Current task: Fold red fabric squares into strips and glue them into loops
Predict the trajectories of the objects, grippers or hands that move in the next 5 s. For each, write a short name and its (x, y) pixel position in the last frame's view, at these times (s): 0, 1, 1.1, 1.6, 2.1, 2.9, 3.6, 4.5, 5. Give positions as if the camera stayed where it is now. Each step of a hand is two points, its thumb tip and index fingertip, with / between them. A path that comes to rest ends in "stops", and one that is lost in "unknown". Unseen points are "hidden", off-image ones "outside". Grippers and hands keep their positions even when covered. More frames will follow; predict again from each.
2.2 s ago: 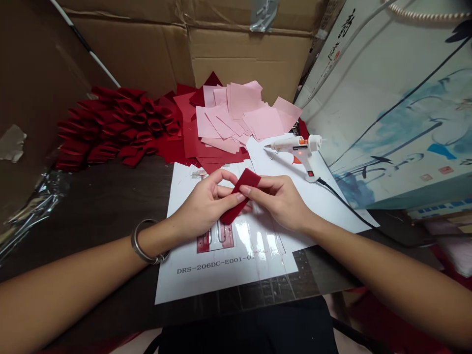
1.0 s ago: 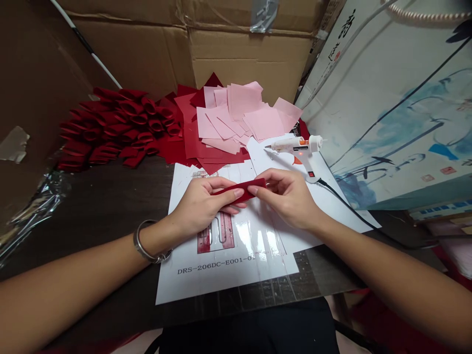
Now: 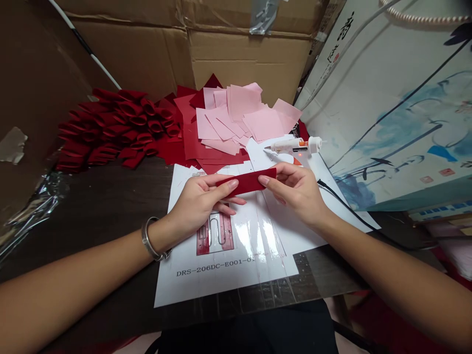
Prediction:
folded red fabric strip: (246, 183) (245, 187) (248, 182) (244, 179) (241, 183) (246, 189) (244, 205) (242, 180) (237, 190)
left hand: (241, 182)/(244, 180) (245, 188)/(246, 184) (244, 186)/(246, 184) (236, 178)/(236, 177) (240, 181)/(241, 180) (246, 192)/(247, 191) (249, 196)/(248, 190) (236, 179)/(233, 173) (240, 200)/(246, 177)
right hand: (258, 179)/(267, 185) (256, 181)/(260, 180) (262, 173)/(265, 173) (262, 175)/(268, 176) (258, 179)/(267, 179) (258, 180)/(256, 179) (249, 192)/(252, 190) (259, 175)/(268, 176) (245, 190)/(250, 187)

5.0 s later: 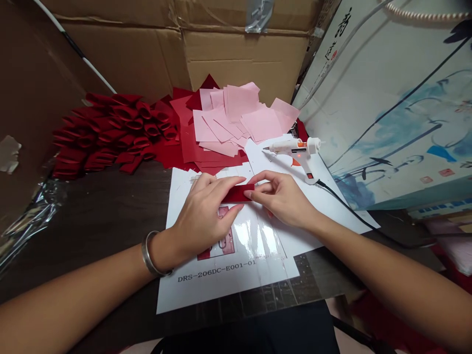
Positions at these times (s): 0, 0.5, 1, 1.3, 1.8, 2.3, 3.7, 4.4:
folded red fabric strip: (236, 194) (243, 179) (241, 178) (242, 179) (238, 196) (235, 196) (232, 192) (234, 196)
white hot glue gun: (295, 149) (295, 149) (295, 149) (295, 149) (295, 149) (295, 149) (299, 162) (283, 181)
left hand: (240, 204)/(245, 181) (231, 183)/(230, 168) (231, 185)/(230, 167) (230, 185)/(230, 167) (238, 207)/(252, 187) (238, 203)/(243, 190) (235, 198)/(238, 182) (234, 198)/(235, 196)
right hand: (245, 194)/(250, 190) (260, 176)/(265, 174) (259, 177)/(261, 174) (258, 177)/(261, 175) (246, 193)/(246, 182) (268, 173)/(278, 173) (288, 173)/(290, 181) (274, 195)/(285, 197)

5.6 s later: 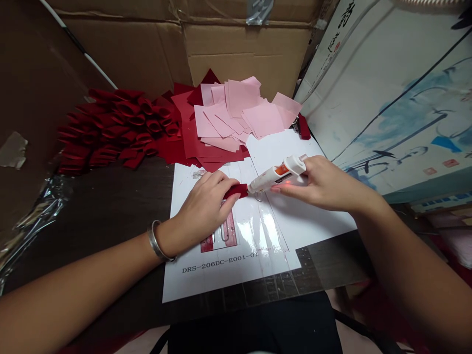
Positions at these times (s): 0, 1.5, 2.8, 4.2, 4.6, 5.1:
folded red fabric strip: (234, 192) (234, 191) (259, 202) (252, 204) (254, 204) (253, 200)
white hot glue gun: (283, 172) (301, 148) stops
left hand: (239, 194)/(240, 187) (240, 196)/(239, 186) (247, 207)/(265, 193) (243, 202)/(253, 204) (246, 201)/(253, 207) (241, 198)/(254, 201)
right hand: (273, 188)/(287, 191) (289, 162)/(291, 163) (269, 202)/(266, 201) (264, 203)/(257, 207) (266, 202)/(257, 207) (266, 197)/(252, 205)

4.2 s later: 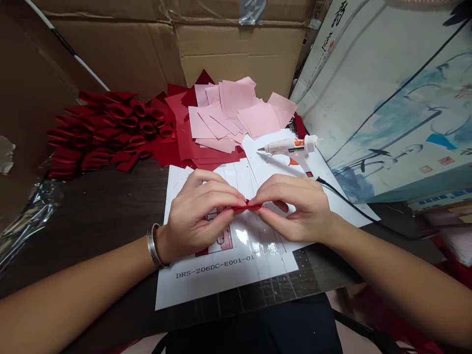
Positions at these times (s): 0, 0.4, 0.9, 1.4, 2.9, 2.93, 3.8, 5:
folded red fabric strip: (246, 206) (248, 207) (247, 202) (243, 190) (244, 201) (244, 201) (245, 198) (237, 193)
left hand: (237, 205)/(247, 207) (240, 204)/(247, 210) (235, 201)/(248, 204) (241, 204)/(251, 206) (233, 199)/(245, 202) (233, 198)/(245, 202) (237, 199)/(245, 200) (239, 189)/(253, 197)
right hand: (258, 205)/(251, 210) (260, 204)/(251, 210) (260, 199)/(246, 207) (256, 204)/(251, 208) (256, 198)/(248, 202) (257, 198)/(248, 202) (253, 200)/(250, 203) (252, 180)/(253, 178)

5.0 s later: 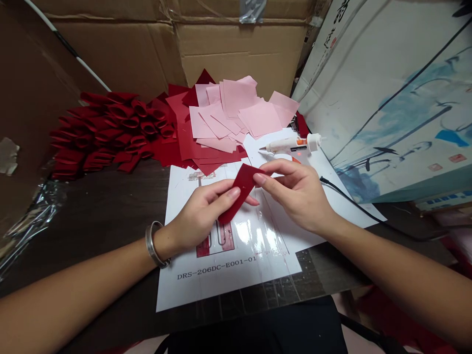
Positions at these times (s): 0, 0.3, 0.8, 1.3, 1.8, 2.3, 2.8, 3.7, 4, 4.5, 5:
folded red fabric strip: (238, 193) (238, 195) (239, 202) (232, 188) (231, 184) (241, 207) (248, 220) (257, 228) (256, 219) (247, 203) (247, 203)
left hand: (240, 189)/(254, 197) (242, 189)/(248, 203) (241, 194)/(252, 208) (229, 179)/(244, 194) (228, 178)/(245, 180) (242, 195)/(243, 179) (241, 196)/(237, 203) (244, 206)/(226, 231) (242, 195)/(218, 219) (230, 182)/(223, 208) (229, 182)/(218, 207)
right hand: (253, 179)/(254, 178) (252, 191)/(250, 189) (250, 193)/(246, 196) (266, 166)/(266, 184) (252, 181)/(246, 190) (252, 188)/(252, 208) (246, 201)/(250, 208) (240, 229)/(249, 230) (242, 220)/(258, 226) (243, 206)/(251, 214) (243, 206)/(252, 215)

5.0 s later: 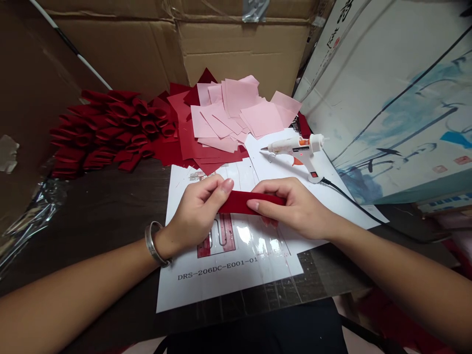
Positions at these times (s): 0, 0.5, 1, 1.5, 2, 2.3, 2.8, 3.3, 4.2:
folded red fabric strip: (249, 203) (250, 198) (250, 195) (250, 193) (246, 183) (247, 181) (248, 180) (249, 179) (253, 178)
left hand: (231, 182)/(220, 207) (220, 177)/(222, 205) (244, 194)/(237, 202) (234, 183)/(228, 211) (227, 176)/(229, 182) (224, 168)/(234, 184) (231, 177)/(230, 184) (234, 177)/(234, 185) (240, 185)/(237, 198)
right hand: (246, 205)/(254, 215) (249, 199)/(255, 211) (250, 196)/(256, 206) (245, 198)/(258, 206) (255, 181)/(254, 188) (258, 174)/(256, 180) (257, 175)/(256, 180) (258, 175)/(257, 179) (265, 171)/(265, 180)

